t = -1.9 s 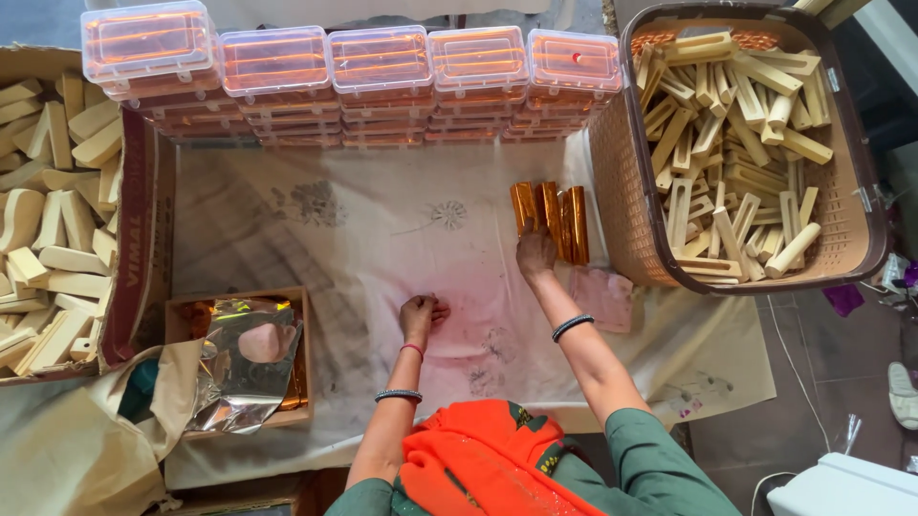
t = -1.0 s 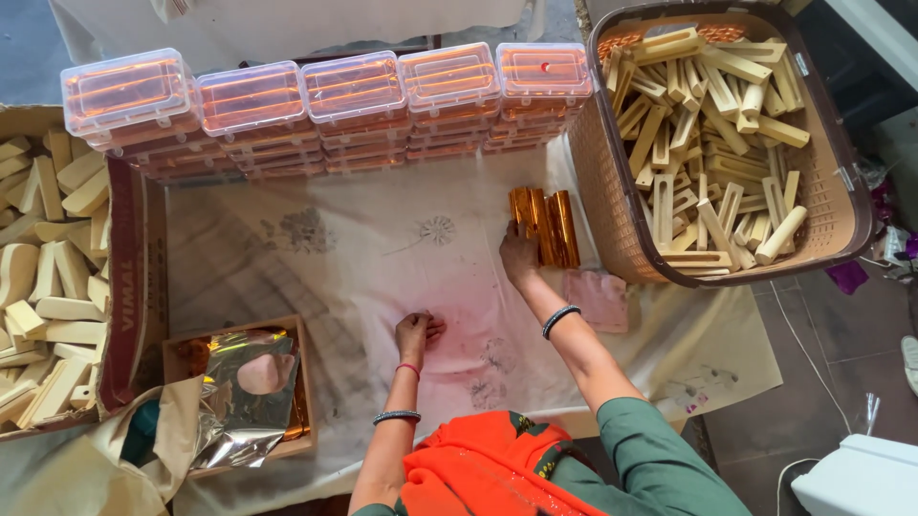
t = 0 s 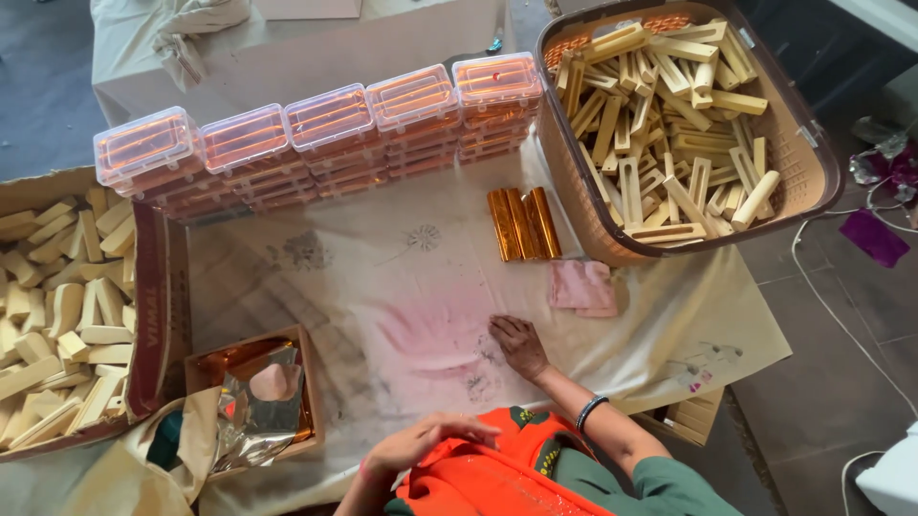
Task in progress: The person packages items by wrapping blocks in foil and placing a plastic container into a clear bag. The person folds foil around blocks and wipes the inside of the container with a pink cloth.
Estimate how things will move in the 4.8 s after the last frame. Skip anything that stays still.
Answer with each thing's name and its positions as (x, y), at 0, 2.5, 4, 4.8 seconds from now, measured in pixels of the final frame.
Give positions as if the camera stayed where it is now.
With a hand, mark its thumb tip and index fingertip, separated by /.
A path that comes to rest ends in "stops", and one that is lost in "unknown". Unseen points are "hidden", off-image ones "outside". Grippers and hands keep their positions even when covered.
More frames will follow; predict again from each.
left hand: (451, 439)/(499, 432) outside outside outside
right hand: (501, 340)/(490, 326) (496, 309)/(493, 294) (505, 306)/(503, 285) (506, 305)/(505, 285)

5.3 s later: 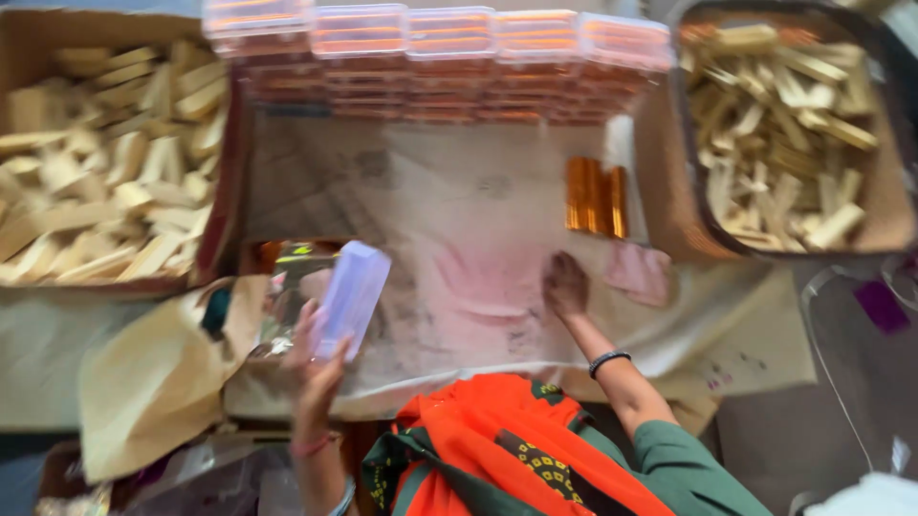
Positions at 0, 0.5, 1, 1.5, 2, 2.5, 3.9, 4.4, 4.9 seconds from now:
clear hinged plastic container: (350, 300) (497, 248) (501, 244) (497, 238) (495, 244) (478, 248) (488, 234) (495, 238) (516, 226)
pink cloth: (637, 272) (615, 261) (557, 248) (473, 260) (487, 250) (498, 244) (493, 240) (502, 228) (536, 271)
left hand: (345, 337)/(315, 308) (477, 303)/(475, 266) (487, 288)/(438, 241) (471, 286)/(444, 246) (477, 292)/(448, 241) (480, 296)/(449, 242) (477, 264)/(464, 257) (478, 263)/(464, 256) (476, 259)/(449, 227)
right hand: (550, 275)/(556, 254) (606, 260)/(638, 242) (572, 253)/(571, 232) (470, 269)/(463, 249) (481, 261)/(478, 241) (498, 251)/(494, 229) (503, 258)/(488, 239) (516, 229)/(506, 215) (551, 245)/(540, 248)

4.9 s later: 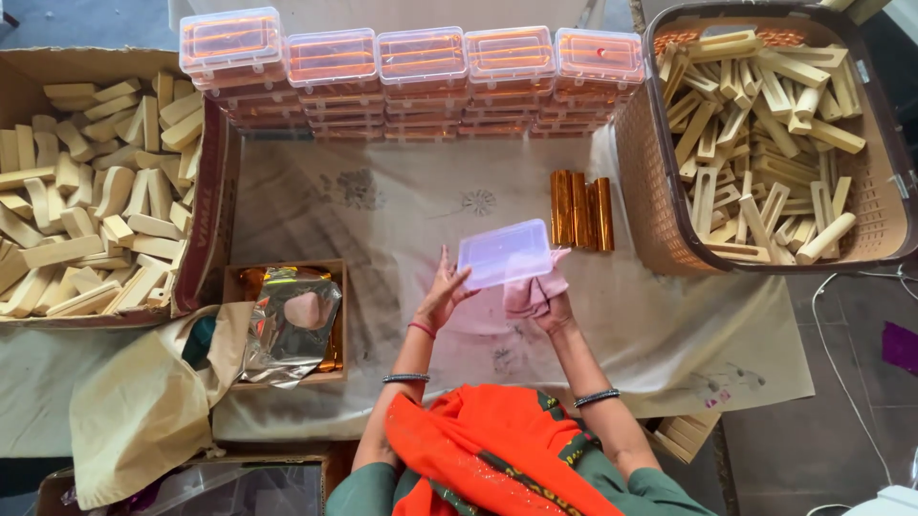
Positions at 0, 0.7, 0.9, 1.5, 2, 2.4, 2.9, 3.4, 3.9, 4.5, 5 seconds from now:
clear hinged plastic container: (505, 254) (499, 275) (499, 287) (499, 289) (505, 287) (485, 280) (474, 277) (453, 279) (455, 276) (433, 267) (465, 272)
pink cloth: (534, 291) (539, 251) (529, 253) (464, 287) (541, 270) (490, 268) (479, 260) (484, 279) (480, 249) (464, 318) (476, 296)
left hand: (473, 280)/(447, 246) (457, 276)/(457, 258) (474, 291)/(462, 257) (479, 303)/(474, 284) (489, 298)/(473, 272) (489, 287)/(476, 262) (476, 290)/(462, 264) (447, 273)/(434, 257) (430, 256)/(445, 259) (403, 264)/(413, 258) (453, 271)/(435, 260)
right hand: (549, 265)/(537, 267) (550, 249)/(541, 236) (541, 252)/(528, 245) (471, 298)/(468, 278) (553, 275)/(547, 265) (506, 272)/(501, 261) (492, 261)/(482, 254) (484, 267)/(478, 258) (487, 252)/(478, 242) (475, 313)/(474, 302) (471, 303)/(470, 290)

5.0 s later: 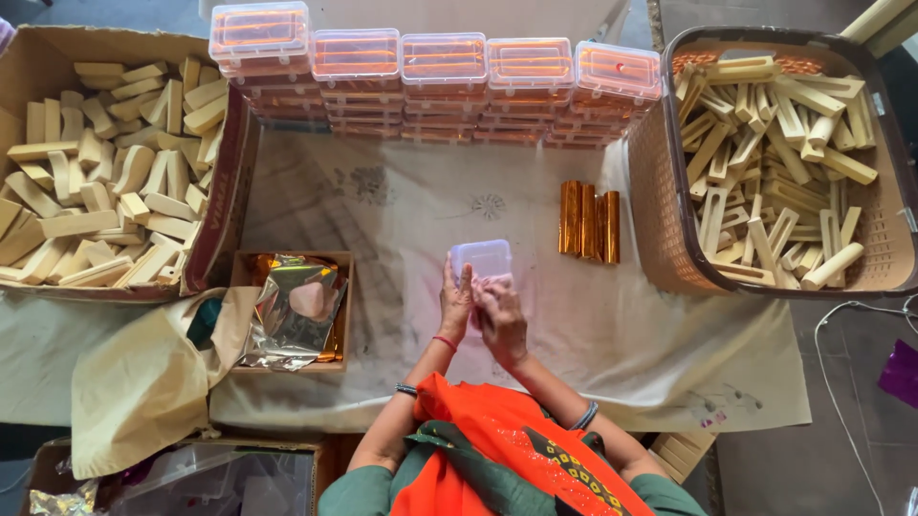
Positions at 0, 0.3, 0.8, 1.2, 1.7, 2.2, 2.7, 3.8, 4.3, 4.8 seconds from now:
clear hinged plastic container: (480, 268) (480, 269) (475, 276) (495, 285) (491, 281) (493, 279) (483, 270) (497, 267) (495, 278) (490, 281)
pink cloth: (491, 291) (502, 244) (517, 310) (552, 309) (514, 301) (516, 305) (523, 301) (479, 258) (481, 296) (495, 251)
left hand: (468, 266)/(451, 255) (482, 274)/(478, 273) (453, 249)/(451, 243) (506, 287)/(473, 250) (509, 320)/(487, 270) (507, 313)/(489, 269) (456, 272)/(454, 268) (468, 257)/(476, 249) stops
right hand: (485, 298)/(485, 285) (493, 256)/(492, 243) (525, 309)/(525, 300) (558, 301)/(563, 292) (521, 297)/(526, 287) (515, 300)/(515, 290) (528, 292)/(531, 288) (488, 264)/(487, 248) (484, 294)/(482, 278) (499, 263)/(499, 242)

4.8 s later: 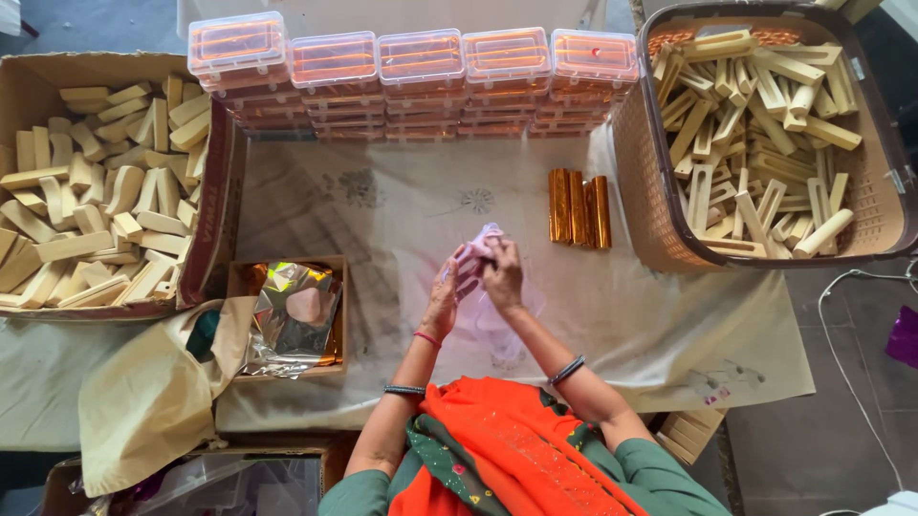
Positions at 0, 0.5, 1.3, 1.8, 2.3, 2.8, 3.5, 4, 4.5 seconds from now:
clear hinged plastic container: (482, 280) (470, 272) (487, 265) (485, 267) (466, 266) (474, 259) (477, 251) (487, 244) (468, 242)
pink cloth: (485, 249) (472, 289) (461, 286) (505, 272) (494, 278) (498, 266) (500, 276) (491, 277) (465, 310)
left hand: (453, 260)/(464, 246) (437, 259)/(448, 246) (435, 252)/(445, 237) (445, 241)/(454, 228) (454, 278)/(459, 275) (455, 266)/(476, 266) (462, 244)/(466, 253) (469, 246)/(473, 250) (444, 250)/(458, 252)
right hand: (490, 261)/(488, 240) (473, 300)/(465, 285) (458, 303)/(456, 282) (510, 279)/(506, 267) (506, 286)/(500, 269) (507, 273)/(502, 255) (494, 288)/(480, 278) (492, 286)/(481, 273) (470, 311)/(458, 307)

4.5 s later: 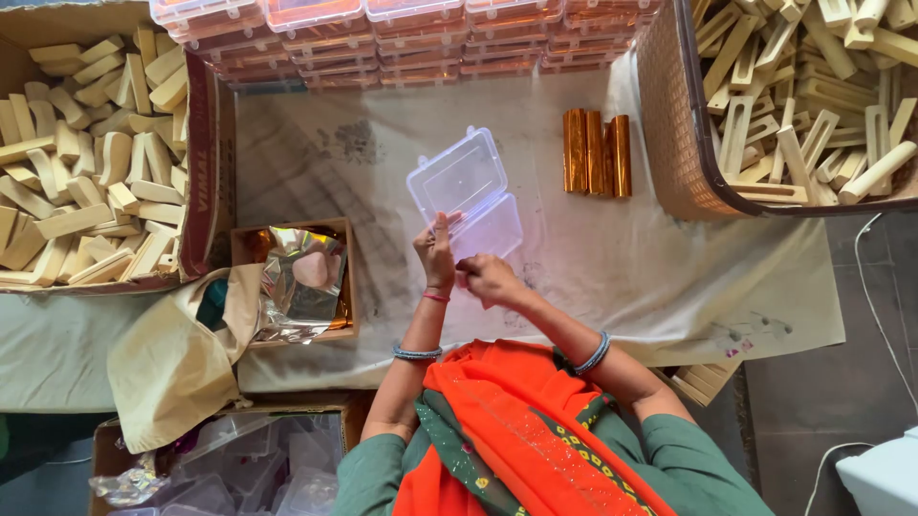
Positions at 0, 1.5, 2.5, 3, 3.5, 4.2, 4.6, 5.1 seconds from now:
clear hinged plastic container: (468, 201) (479, 198) (441, 212) (452, 210) (481, 218) (492, 215) (481, 219) (485, 225)
pink cloth: (468, 272) (484, 237) (476, 263) (519, 215) (527, 211) (536, 220) (548, 223) (555, 192)
left hand: (440, 213)/(457, 213) (457, 218)/(464, 207) (404, 228)/(424, 215) (412, 223)/(434, 215) (440, 212)/(461, 215) (454, 210)/(468, 201) (437, 215)/(455, 217) (474, 233)/(484, 231)
right hand: (474, 273)/(461, 270) (479, 244)/(484, 236) (486, 267)/(481, 252) (517, 226)/(518, 231) (542, 205)/(530, 193) (555, 202)/(538, 196) (555, 217)/(548, 203) (554, 207)/(559, 188)

